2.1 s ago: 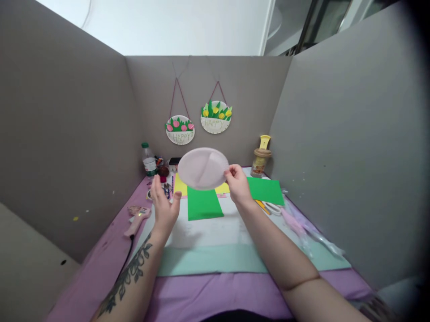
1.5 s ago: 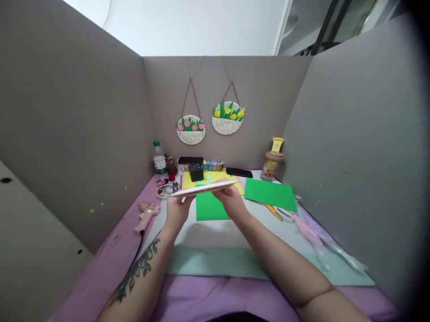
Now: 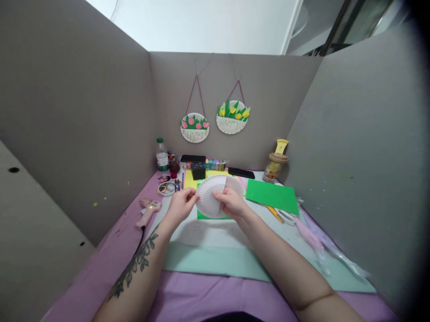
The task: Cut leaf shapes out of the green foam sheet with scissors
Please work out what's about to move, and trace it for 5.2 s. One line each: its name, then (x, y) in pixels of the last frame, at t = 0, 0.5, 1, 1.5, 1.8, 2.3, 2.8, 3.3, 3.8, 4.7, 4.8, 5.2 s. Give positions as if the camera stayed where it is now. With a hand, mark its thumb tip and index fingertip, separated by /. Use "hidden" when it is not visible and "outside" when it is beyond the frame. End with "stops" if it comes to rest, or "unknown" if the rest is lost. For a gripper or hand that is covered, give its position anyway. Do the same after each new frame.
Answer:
white paper plate with half-plate pocket: (219, 195) (217, 187) (218, 196) (220, 195) (216, 188) (219, 180) (218, 179) (221, 189) (202, 167) (208, 170) (203, 173) (203, 185)
left hand: (200, 196)/(199, 199) (200, 195)/(198, 197) (201, 200)/(200, 204) (200, 196)/(202, 195) (195, 190)/(195, 189) (203, 196)/(202, 195) (204, 197)/(202, 198) (207, 202)/(204, 206) (196, 188)/(192, 188) (206, 194)/(203, 194) (194, 186)/(193, 184) (182, 183)/(181, 183)
right hand: (214, 192)/(210, 193) (207, 198)/(205, 193) (224, 181)/(225, 180) (208, 198)/(204, 197) (208, 198)/(204, 196) (212, 194)/(210, 191) (210, 196)/(211, 187) (229, 179)/(230, 176) (228, 177)/(228, 178) (210, 194)/(210, 196) (212, 196)/(211, 196) (224, 184)/(224, 188)

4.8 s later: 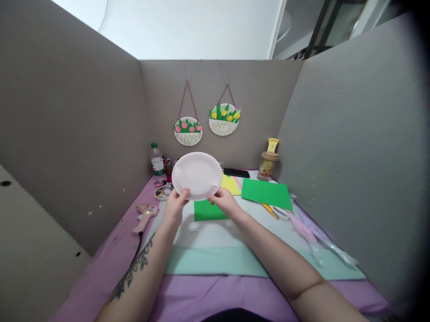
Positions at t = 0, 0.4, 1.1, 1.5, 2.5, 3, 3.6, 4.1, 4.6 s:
white paper plate with half-plate pocket: (198, 175) (198, 187) (204, 188) (208, 192) (205, 185) (238, 152) (264, 187) stops
small green foam sheet: (210, 207) (210, 207) (210, 207) (210, 207) (210, 207) (210, 207) (215, 200) stops
left hand: (189, 189)/(189, 187) (178, 187)/(177, 187) (186, 193)/(183, 191) (190, 195)/(187, 192) (187, 192)/(186, 189) (191, 193)/(191, 192) (204, 218)/(206, 216) (200, 216)/(204, 215) (206, 219)/(207, 222)
right hand: (208, 197)/(207, 197) (218, 185)/(219, 189) (224, 181)/(227, 186) (225, 181)/(230, 189) (227, 179)/(227, 185) (256, 167)/(252, 170) (273, 180)/(276, 180) (218, 233)/(214, 219) (220, 220)/(219, 221)

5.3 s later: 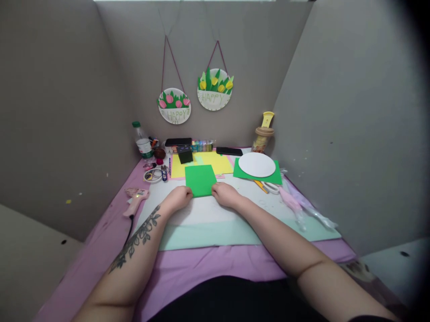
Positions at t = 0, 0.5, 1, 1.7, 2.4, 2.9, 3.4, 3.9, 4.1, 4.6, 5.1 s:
left hand: (190, 195)/(192, 199) (188, 193)/(188, 197) (187, 193)/(188, 195) (198, 198)/(202, 198) (185, 199)/(187, 203) (178, 193)/(180, 195) (182, 195)/(185, 196) stops
right hand: (213, 192)/(214, 194) (218, 189)/(218, 192) (219, 189)/(220, 188) (208, 199)/(201, 194) (217, 197)/(219, 201) stops

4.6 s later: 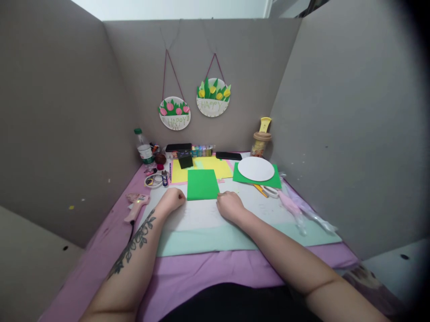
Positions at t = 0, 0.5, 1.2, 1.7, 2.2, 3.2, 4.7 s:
left hand: (181, 200)/(184, 202) (183, 201)/(185, 202) (191, 198)/(196, 197) (189, 200)/(192, 202) (191, 200)/(191, 204) (184, 199)/(186, 200) (190, 203)/(189, 205)
right hand: (219, 201)/(220, 204) (219, 201)/(220, 205) (207, 208)/(203, 201) (214, 197)/(210, 193) (216, 194)/(216, 198) (225, 187)/(222, 189) (212, 197)/(209, 198)

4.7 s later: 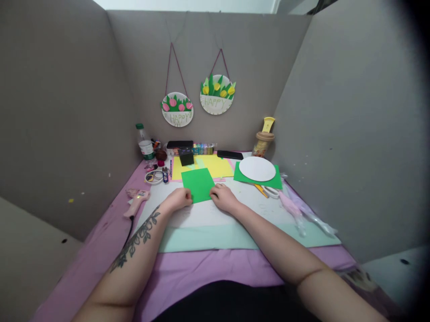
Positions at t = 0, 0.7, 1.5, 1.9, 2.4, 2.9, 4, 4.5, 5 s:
left hand: (189, 201)/(189, 202) (187, 204)/(188, 203) (183, 196)/(183, 202) (189, 198)/(189, 203) (189, 201)/(188, 202) (190, 205)/(188, 202) (194, 198)/(192, 203) (189, 189)/(187, 195) (176, 183)/(177, 189)
right hand: (212, 195)/(209, 196) (204, 211)/(201, 203) (224, 196)/(219, 198) (224, 195)/(216, 193) (222, 195)/(213, 191) (221, 195)/(213, 191) (230, 205)/(220, 196) (202, 192)/(198, 191) unknown

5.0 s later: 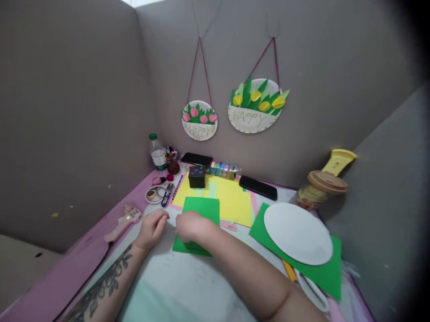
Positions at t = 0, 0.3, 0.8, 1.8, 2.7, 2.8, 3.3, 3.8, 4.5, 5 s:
small green foam sheet: (199, 221) (199, 222) (199, 226) stops
left hand: (168, 219)/(169, 224) (184, 234)/(181, 241) (177, 243)/(181, 246) (170, 253)/(174, 256) (171, 250)/(181, 251) (174, 252)/(182, 252) (170, 254)/(174, 253) (169, 255)/(173, 255) (168, 251)/(175, 253) (172, 250)/(178, 246)

